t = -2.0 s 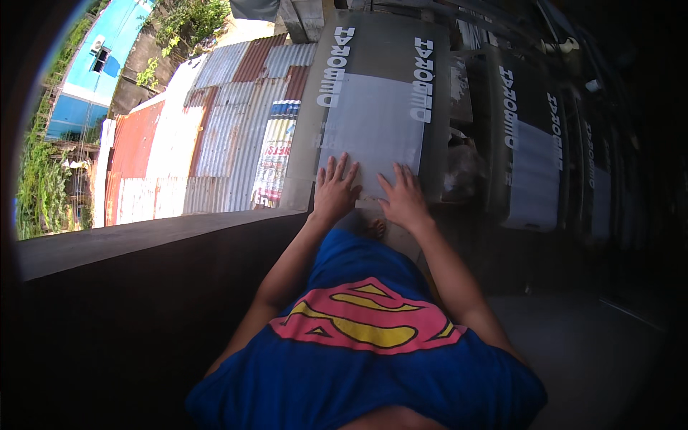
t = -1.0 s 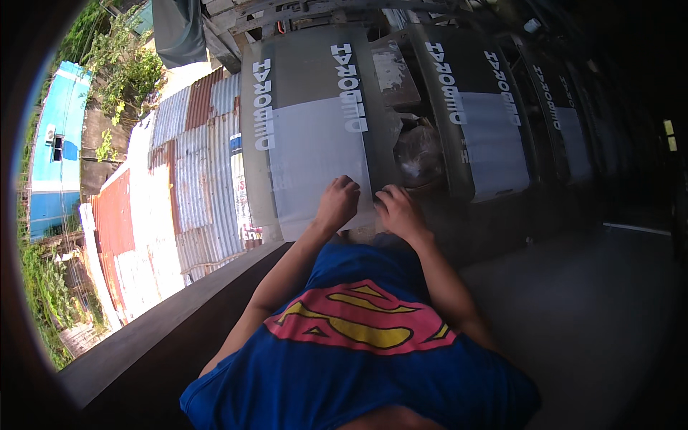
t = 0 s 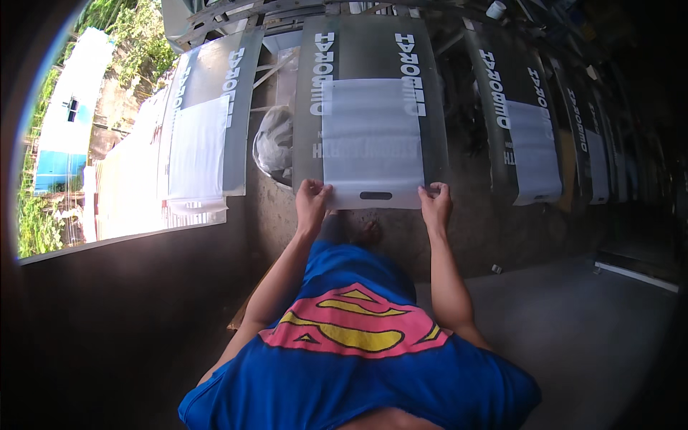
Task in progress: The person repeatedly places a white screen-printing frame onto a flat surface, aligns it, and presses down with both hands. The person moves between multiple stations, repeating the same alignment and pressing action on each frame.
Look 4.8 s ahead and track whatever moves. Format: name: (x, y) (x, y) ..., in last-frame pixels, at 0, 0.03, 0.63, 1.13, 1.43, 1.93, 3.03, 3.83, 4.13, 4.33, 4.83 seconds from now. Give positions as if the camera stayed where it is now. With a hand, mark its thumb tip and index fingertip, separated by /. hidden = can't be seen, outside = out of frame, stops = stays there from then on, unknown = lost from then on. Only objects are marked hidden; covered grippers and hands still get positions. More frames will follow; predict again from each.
white plastic bag with cut-out handle: (372, 143) (373, 142) (379, 69) (369, 123) (372, 126) (374, 128) (375, 143) stops
left hand: (328, 187)/(321, 189) (328, 183)/(322, 184) (300, 74)/(295, 72) (319, 161)/(310, 159) (323, 163)/(314, 161) (325, 167)/(320, 166) (327, 185)/(322, 188) stops
right hand: (421, 186)/(430, 185) (421, 187)/(430, 185) (454, 81)/(454, 74) (411, 161)/(412, 158) (415, 164)/(415, 162) (419, 167)/(420, 167) (418, 185)/(421, 184) stops

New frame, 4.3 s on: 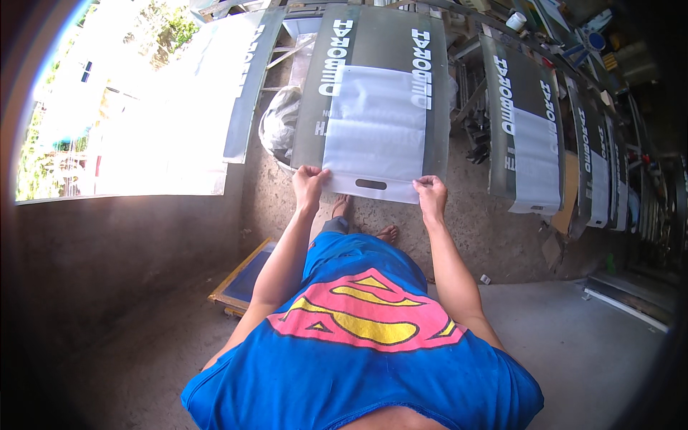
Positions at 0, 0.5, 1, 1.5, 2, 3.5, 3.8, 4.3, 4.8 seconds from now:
white plastic bag with cut-out handle: (375, 132) (375, 132) (375, 132) (373, 132) (374, 132) (352, 118) stops
left hand: (327, 170)/(320, 172) (324, 169)/(319, 173) (324, 171)/(319, 174) (323, 171)/(319, 174) (326, 173)/(316, 171) (239, 171)/(240, 155) (235, 169)/(236, 153) (240, 176)/(243, 161) (260, 178)/(265, 163)
right hand: (414, 181)/(418, 181) (413, 181)/(418, 181) (413, 181)/(418, 183) (412, 182)/(419, 182) (413, 181)/(422, 176) (245, 151)/(242, 130) (242, 151)/(241, 132) (249, 159)/(249, 139) (274, 164)/(277, 144)

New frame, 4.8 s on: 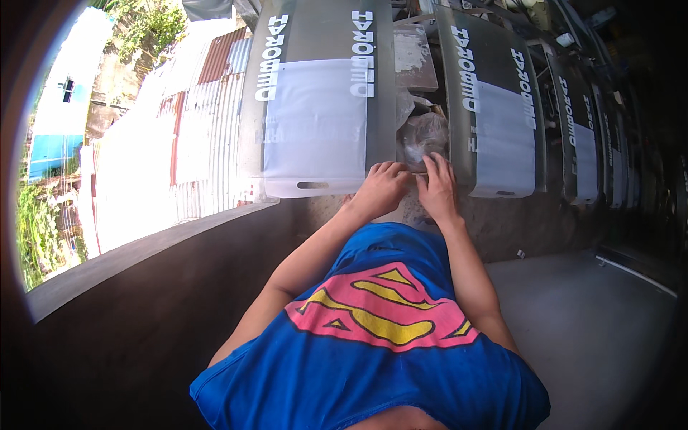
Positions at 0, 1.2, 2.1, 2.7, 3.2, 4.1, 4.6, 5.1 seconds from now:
left hand: (406, 192)/(411, 176) (452, 174)/(438, 176) (448, 180)/(438, 178) (446, 179)/(436, 177) (445, 178)/(436, 177) (456, 179)/(449, 180) (481, 180)/(485, 170) (488, 129)/(484, 103)
right hand: (421, 176)/(426, 156) (520, 182)/(523, 179) (514, 184)/(518, 182) (514, 184)/(518, 183) (514, 183)/(518, 184) (519, 184)/(523, 185) (497, 183)/(494, 176) (492, 129)/(493, 108)

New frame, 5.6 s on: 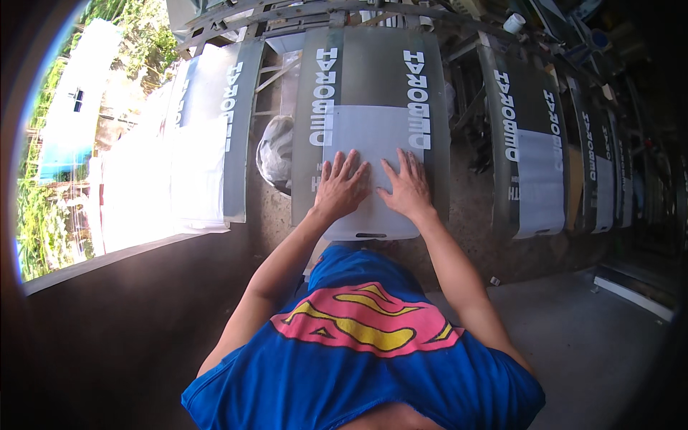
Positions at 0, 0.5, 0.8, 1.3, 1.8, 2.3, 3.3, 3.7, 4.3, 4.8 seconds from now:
white plastic bag with cut-out handle: (540, 183) (540, 183) (540, 183) (540, 183) (534, 181) (560, 159) (530, 188) stops
left hand: (366, 192)/(365, 162) (362, 237)/(362, 216) (399, 250)/(401, 243) (478, 242)/(478, 235) (514, 224)/(505, 215) (541, 151)/(542, 143) (493, 218)/(479, 213) (488, 218)/(475, 213) (487, 218)/(479, 216) (490, 218)/(482, 217)
right hand: (381, 188)/(384, 159) (390, 240)/(388, 220) (419, 254)/(423, 241) (501, 242)/(507, 235) (548, 219)/(550, 222) (583, 164)/(584, 158) (542, 218)/(541, 216) stops

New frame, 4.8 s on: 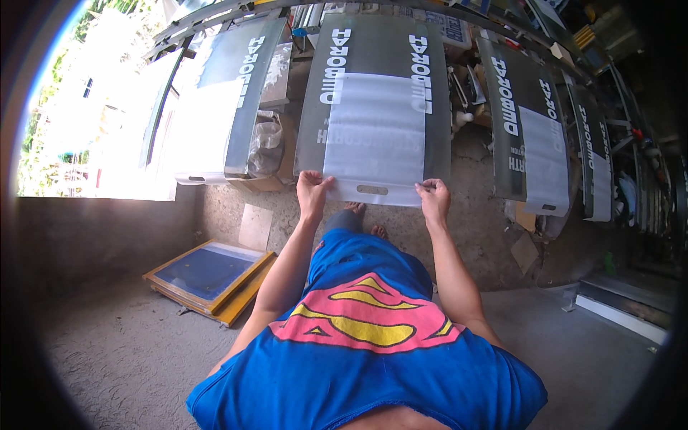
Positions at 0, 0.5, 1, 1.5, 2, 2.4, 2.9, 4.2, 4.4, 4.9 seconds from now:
left hand: (331, 177)/(318, 175) (331, 176)/(317, 174) (330, 174)/(318, 173) (326, 178)/(319, 180) (365, 168)/(370, 151) (369, 128)/(374, 101) (369, 163)/(375, 138) (375, 180)/(379, 171) (406, 182)/(409, 176) (498, 201)/(494, 200)
right hand: (417, 183)/(423, 184) (417, 183)/(422, 184) (416, 182)/(423, 184) (418, 185)/(426, 187) (381, 168)/(377, 155) (383, 132)/(388, 105) (385, 156)/(389, 129) (410, 182)/(416, 169) (440, 186)/(447, 174) (528, 201)/(532, 197)

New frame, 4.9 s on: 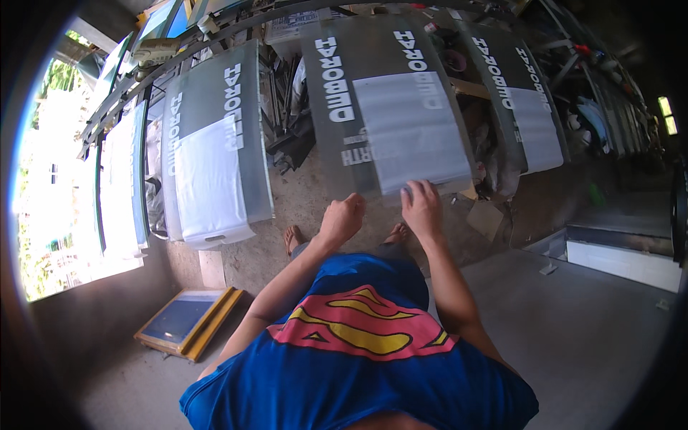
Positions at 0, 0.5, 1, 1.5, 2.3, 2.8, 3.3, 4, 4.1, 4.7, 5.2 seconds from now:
white plastic bag with cut-out handle: (409, 131) (416, 137) (422, 79) (396, 119) (397, 136) (396, 141) stops
left hand: (360, 203)/(358, 202) (381, 190)/(372, 182) (362, 96)/(357, 65) (359, 174)/(351, 165) (359, 190)/(352, 182) (355, 190)/(343, 190) (361, 197)/(346, 201) stops
right hand: (404, 189)/(409, 182) (458, 174)/(468, 170) (476, 99)/(479, 81) (441, 157)/(440, 153) (439, 172)/(438, 170) (440, 174)/(440, 172) (442, 181)/(444, 180) stops

